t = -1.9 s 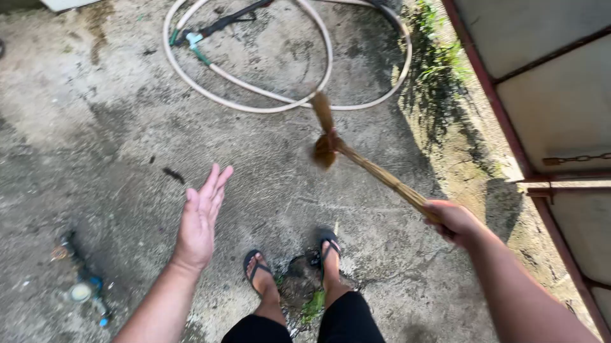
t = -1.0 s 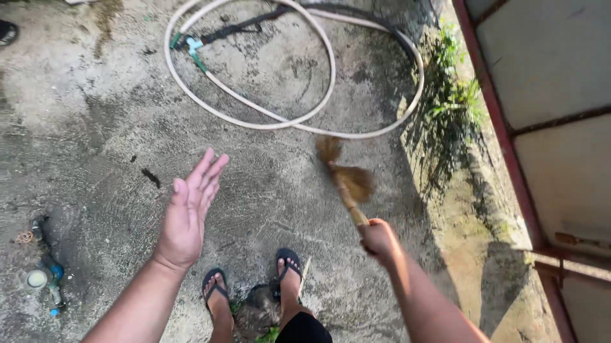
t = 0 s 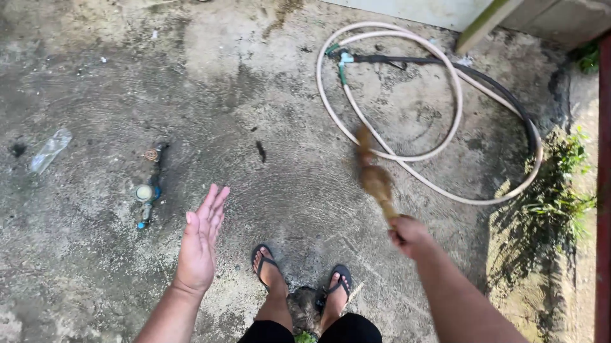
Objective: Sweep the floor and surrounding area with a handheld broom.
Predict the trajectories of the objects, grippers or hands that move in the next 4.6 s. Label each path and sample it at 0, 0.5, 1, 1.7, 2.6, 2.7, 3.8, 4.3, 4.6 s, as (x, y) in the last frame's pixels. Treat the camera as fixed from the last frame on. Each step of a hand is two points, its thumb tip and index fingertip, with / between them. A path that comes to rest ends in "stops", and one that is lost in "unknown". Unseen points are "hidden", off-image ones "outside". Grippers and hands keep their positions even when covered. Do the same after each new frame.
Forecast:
short straw broom: (381, 193) (350, 145) (307, 189) (321, 178) (227, 101) (230, 97) (313, 250) (220, 91) (258, 103)
left hand: (186, 210)/(214, 183) (95, 212)/(141, 182) (49, 224)/(103, 189) outside/(50, 219) (29, 242)/(60, 202) (71, 255)/(88, 213) outside (341, 316)/(299, 288) (299, 269)/(264, 247)
right hand: (393, 222)/(392, 215) (401, 198)/(406, 188) (329, 209)/(327, 213) (329, 205)/(332, 208) (307, 111)/(300, 112) (311, 100)/(313, 100) (321, 207)/(324, 205) (256, 66)/(254, 62) (272, 35)/(267, 44)

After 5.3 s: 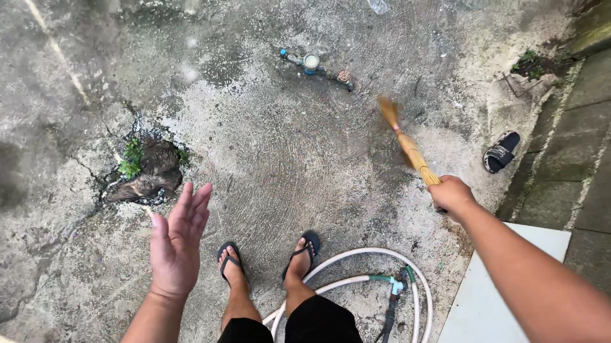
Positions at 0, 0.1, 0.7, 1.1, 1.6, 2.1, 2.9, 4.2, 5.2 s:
short straw broom: (411, 150) (382, 158) (318, 191) (335, 155) (267, 149) (339, 106) (312, 99) (288, 58) (344, 80)
small dark dried leaf: (416, 86) (427, 69) stops
left hand: (154, 213)/(191, 182) (159, 205)/(196, 174) (115, 230)/(159, 188) (98, 240)/(146, 194) (80, 144)/(138, 121) (56, 38)/(120, 40) (59, 7)/(119, 17) outside outside
right hand: (428, 189)/(432, 188) (420, 193)/(417, 187) (347, 206)/(346, 205) (347, 198)/(349, 188) (303, 159)/(298, 164) (344, 139)/(348, 135) (327, 116)/(323, 120) (315, 86)/(309, 90) (372, 110)/(369, 112)

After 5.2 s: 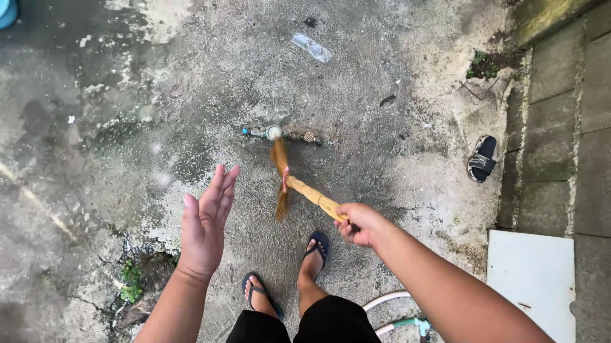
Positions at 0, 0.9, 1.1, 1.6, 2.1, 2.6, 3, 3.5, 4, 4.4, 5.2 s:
short straw broom: (304, 190) (399, 234) (413, 230) (473, 266) (449, 271) (417, 164) (424, 217) (380, 99) (471, 203) (404, 145) (510, 307)
left hand: (186, 193)/(222, 165) (214, 177)/(253, 149) (230, 153)/(268, 131) (371, 65)/(391, 75) (407, 3)/(414, 29) outside/(425, 12) outside/(406, 23) outside/(364, 2) outside outside/(344, 21) outside/(455, 5)
right hand: (339, 212)/(337, 213) (441, 243)/(440, 242) (438, 259)/(442, 258) (481, 335)/(470, 337) (421, 278)/(419, 286) (421, 214)/(415, 215) (413, 237)/(408, 249) (381, 142)/(378, 145) (466, 227)/(460, 241) (399, 163)/(399, 175) outside

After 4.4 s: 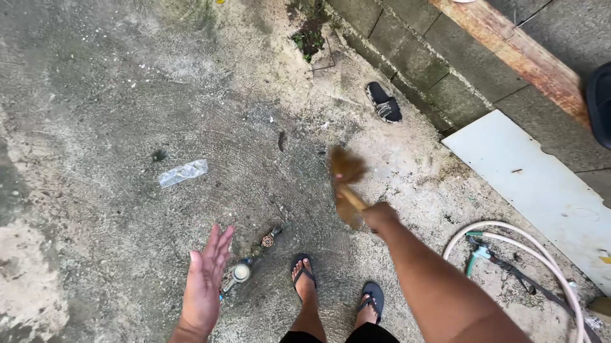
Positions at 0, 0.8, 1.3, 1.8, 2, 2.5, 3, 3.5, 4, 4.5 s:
short straw broom: (348, 193) (538, 219) (572, 254) (609, 270) (610, 255) (527, 234) (506, 230) (422, 182) (440, 175) (324, 121)
left hand: (191, 249)/(217, 226) (265, 152)/(288, 140) (396, 130)/(382, 131) (494, 111)/(463, 115) (492, 113)/(458, 115) (441, 116)/(430, 118) (342, 128)/(350, 128) (339, 129)/(353, 129) (245, 137)/(269, 130) (217, 132)/(242, 123)
right hand: (363, 213)/(371, 217) (588, 267)/(596, 281) (589, 286)/(600, 296) outside outside (593, 286)/(589, 289) (526, 257)/(529, 263) (478, 233)/(475, 228) (454, 203)/(457, 211) (377, 154)/(379, 152)

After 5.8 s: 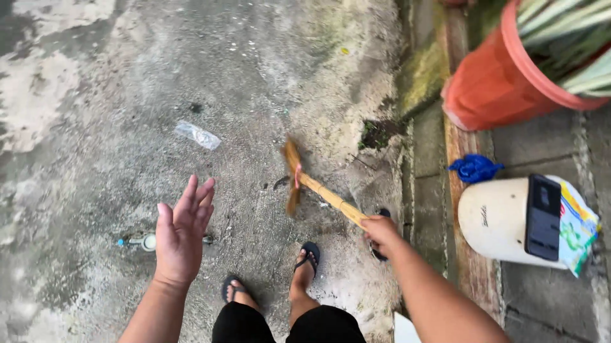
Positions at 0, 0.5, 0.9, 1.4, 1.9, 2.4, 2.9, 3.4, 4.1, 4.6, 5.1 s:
short straw broom: (322, 191) (350, 186) (257, 189) (248, 240) (277, 155) (300, 205) (248, 163) (193, 224) (250, 84) (250, 195) (285, 72)
clear plastic wrapper: (197, 134) (197, 134) (197, 134) (197, 134) (197, 134) (197, 134) (197, 134) (197, 134) (196, 68) (220, 73) (220, 73)
small dark dried leaf: (281, 182) (281, 182) (281, 182) (281, 182) (290, 82) (308, 60) stops
left hand: (159, 201)/(196, 176) (56, 299)/(101, 254) outside/(47, 289) (42, 335)/(84, 284) (83, 340)/(117, 293) (65, 328)/(103, 278) outside/(64, 308) outside/(52, 316) (116, 281)/(130, 243) (104, 260)/(124, 222) (119, 236)/(136, 202)
right hand: (363, 222)/(363, 221) (361, 210)/(369, 212) (306, 209)/(309, 210) (287, 213)/(296, 203) (324, 178)/(331, 171) (340, 197)/(347, 190) (294, 173)/(301, 166) (246, 198)/(252, 197) (287, 89)/(293, 83) (285, 159)/(289, 159) (322, 78)/(323, 71)

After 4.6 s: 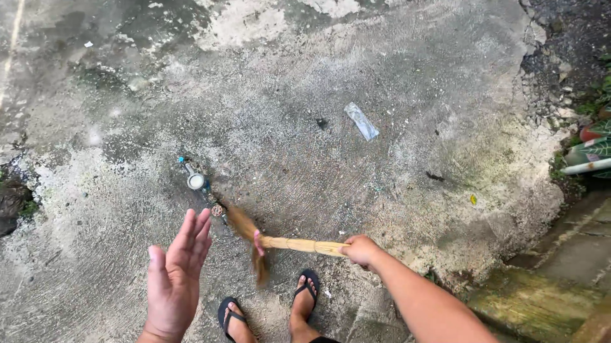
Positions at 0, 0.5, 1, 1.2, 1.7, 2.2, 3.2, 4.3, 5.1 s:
short straw broom: (288, 244) (414, 190) (389, 262) (410, 227) (353, 165) (190, 147) (306, 121) (319, 129) (315, 120)
left hand: (150, 244)/(193, 212) (178, 237)/(216, 208) (218, 229)/(251, 204) (219, 226)/(250, 202) (308, 218)/(294, 200) (209, 177)/(206, 177) (280, 146)/(278, 151) (292, 144)/(284, 141) (263, 105)/(250, 95)
right hand: (342, 250)/(345, 251) (439, 228)/(444, 221) (441, 272)/(449, 270) (447, 253)/(452, 254) (382, 190)/(384, 196) (313, 172)/(318, 165) (401, 194)/(400, 198) (418, 232)/(416, 234) (450, 227)/(446, 228)

